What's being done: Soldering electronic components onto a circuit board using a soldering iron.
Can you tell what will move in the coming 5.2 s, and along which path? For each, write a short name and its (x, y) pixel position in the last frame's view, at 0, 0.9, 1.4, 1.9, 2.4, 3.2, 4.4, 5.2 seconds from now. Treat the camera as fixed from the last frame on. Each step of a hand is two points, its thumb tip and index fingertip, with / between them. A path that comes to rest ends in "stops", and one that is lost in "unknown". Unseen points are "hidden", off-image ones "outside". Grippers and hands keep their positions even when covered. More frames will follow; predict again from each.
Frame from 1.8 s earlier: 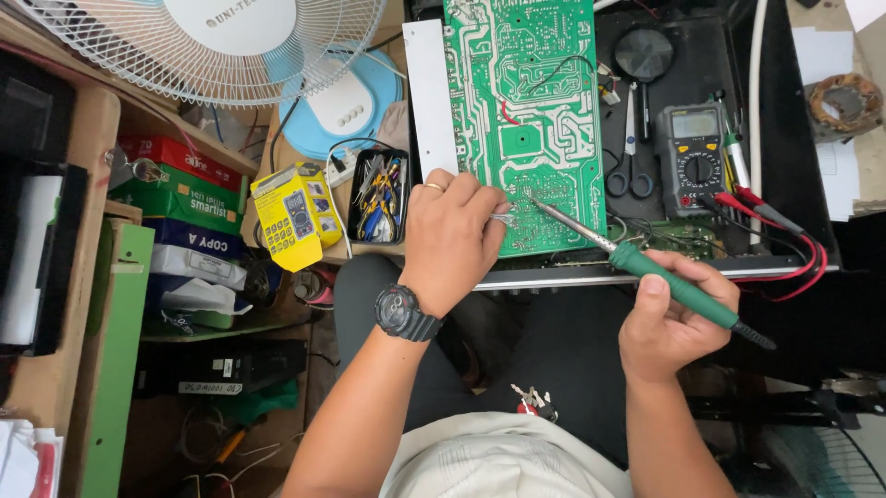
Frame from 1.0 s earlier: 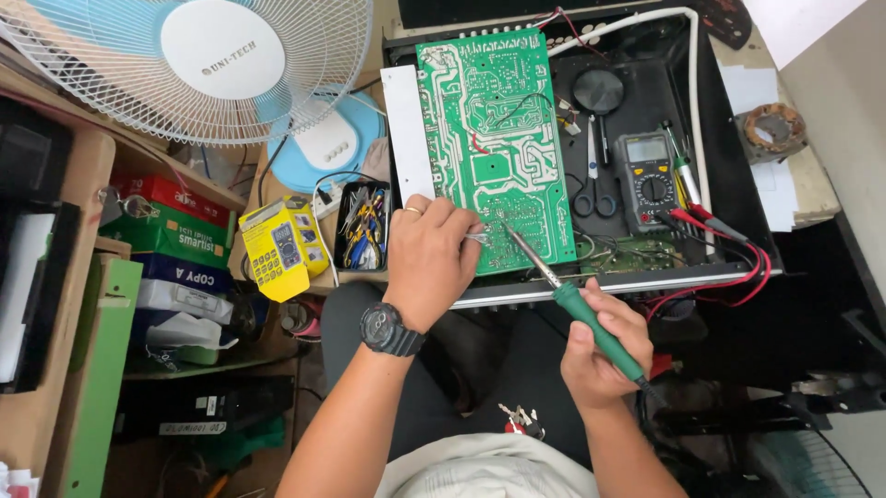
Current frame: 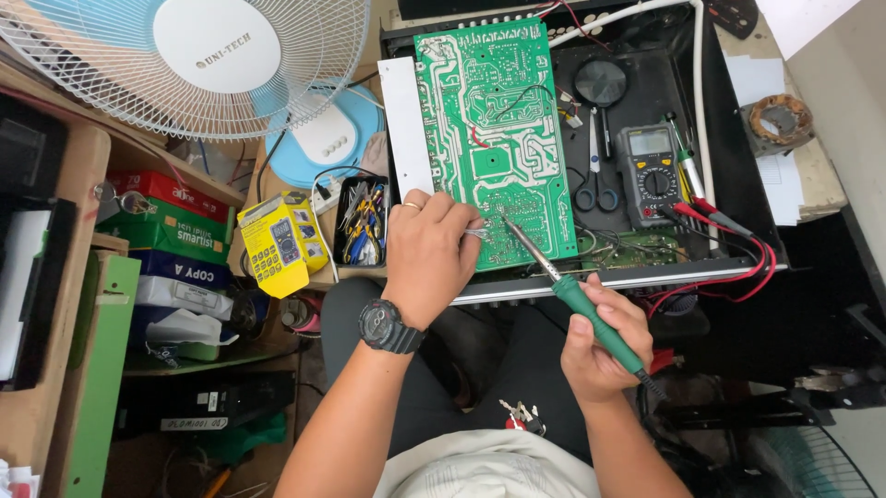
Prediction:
green-handled soldering iron: (574, 297) (574, 296) (621, 268) (637, 198) (629, 202) stops
right hand: (578, 314)/(602, 310) (578, 312)/(600, 309) (637, 269)/(654, 270) (664, 187)/(680, 177) (658, 191)/(677, 180) stops

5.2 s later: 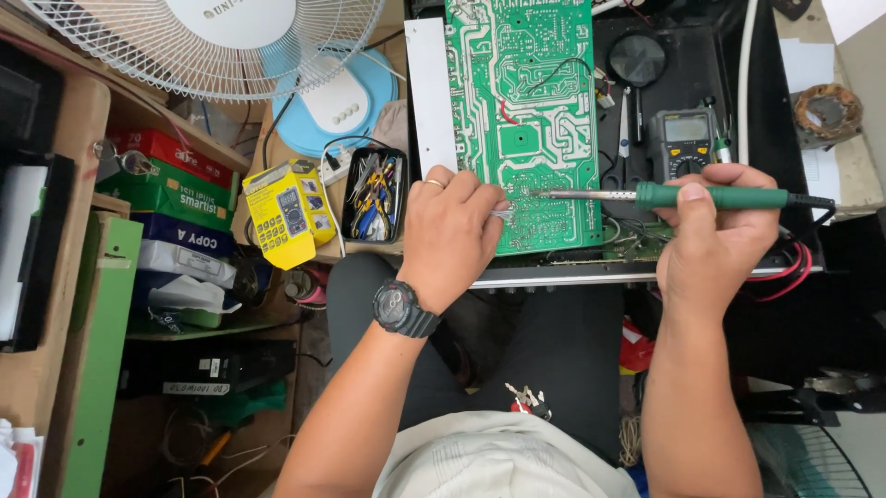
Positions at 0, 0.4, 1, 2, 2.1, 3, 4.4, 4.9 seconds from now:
green-handled soldering iron: (660, 196) (658, 195) (657, 195) (664, 194) (672, 193) (642, 260) (636, 259) (632, 259)
right hand: (694, 186)/(714, 175) (689, 187)/(710, 174) (686, 190)/(710, 171) (694, 191)/(721, 169) (703, 192)/(728, 171) (663, 272)/(687, 267) (655, 270)/(676, 264) (653, 270)/(673, 266)

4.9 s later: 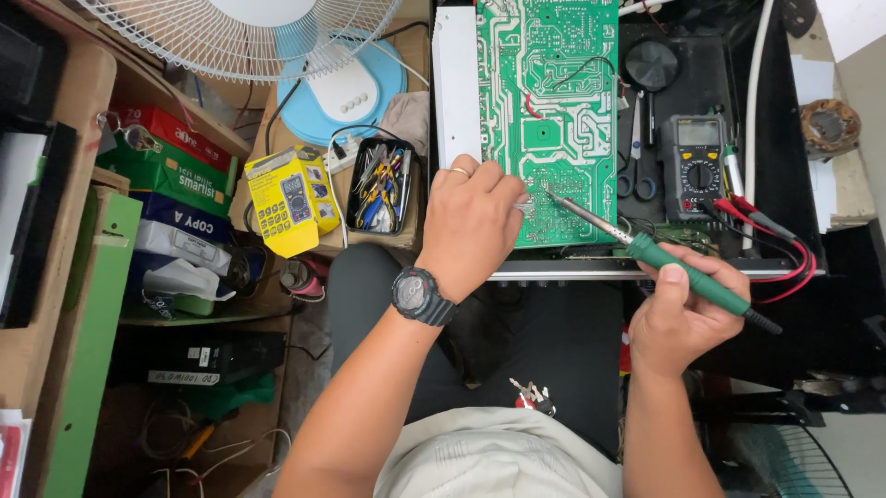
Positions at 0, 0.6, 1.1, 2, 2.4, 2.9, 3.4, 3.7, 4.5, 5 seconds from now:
green-handled soldering iron: (652, 255) (657, 253) (655, 253) (655, 252) (656, 252) (654, 252) (711, 213) (694, 133) (679, 143) (678, 140)
right hand: (673, 266)/(692, 262) (683, 264)/(700, 262) (678, 263)/(696, 263) (678, 261)/(695, 260) (678, 261)/(697, 261) (678, 262)/(696, 261) (753, 205)/(777, 188) (740, 112)/(747, 94) (716, 118)/(726, 108) (716, 116)/(724, 105)

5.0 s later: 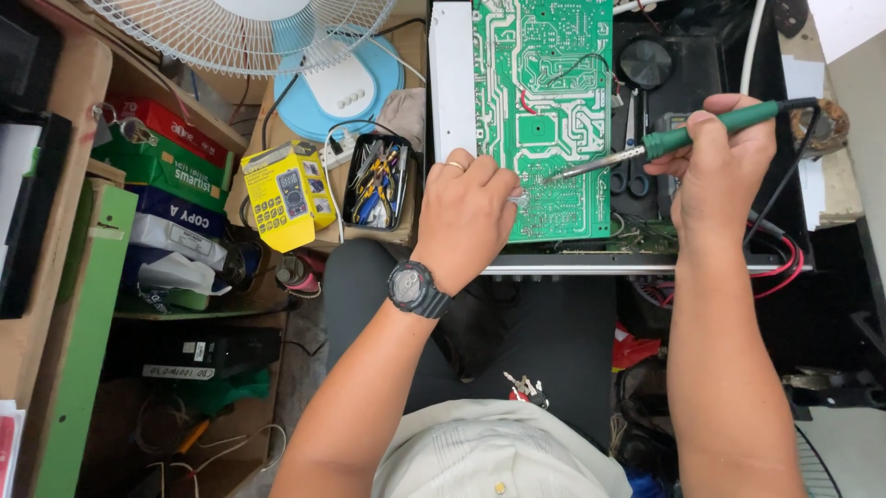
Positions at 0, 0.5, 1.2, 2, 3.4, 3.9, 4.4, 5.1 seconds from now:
green-handled soldering iron: (666, 141) (663, 141) (659, 143) (658, 144) (663, 143) (659, 142) (665, 141) (790, 148)
right hand: (702, 118)/(711, 107) (697, 117)/(705, 105) (687, 121)/(700, 105) (690, 121)/(699, 105) (695, 121)/(704, 102) (692, 114)/(700, 100) (703, 111)/(710, 101) (868, 151)/(874, 149)

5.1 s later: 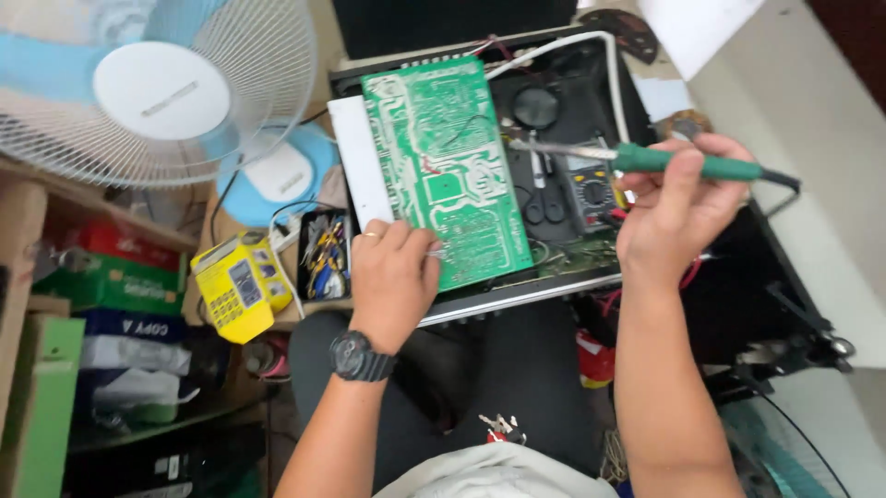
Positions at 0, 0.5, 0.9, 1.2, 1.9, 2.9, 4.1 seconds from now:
green-handled soldering iron: (641, 159) (768, 174) (744, 189) (753, 186) (737, 177) (482, 207) (550, 197)
left hand: (431, 244)/(431, 250) (432, 246)/(435, 249) (435, 246)/(436, 249) (437, 245)/(435, 247) (434, 247)/(434, 249) (426, 247)/(429, 238) (382, 253)/(386, 252)
right hand: (693, 151)/(702, 147) (769, 182)/(778, 174) (736, 198)/(738, 187) (745, 194)/(755, 182) (735, 172)/(745, 179) (455, 246)/(455, 235) (556, 211)/(567, 185)

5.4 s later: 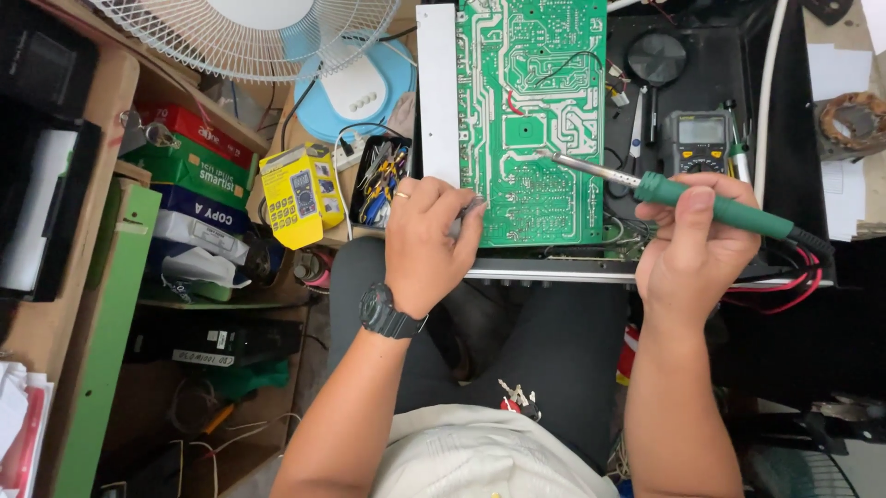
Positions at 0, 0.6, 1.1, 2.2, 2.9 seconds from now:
right hand: (699, 187)/(685, 186) (697, 188)/(686, 192) (701, 188)/(690, 190) (694, 187)/(685, 195) (714, 188)/(710, 192)

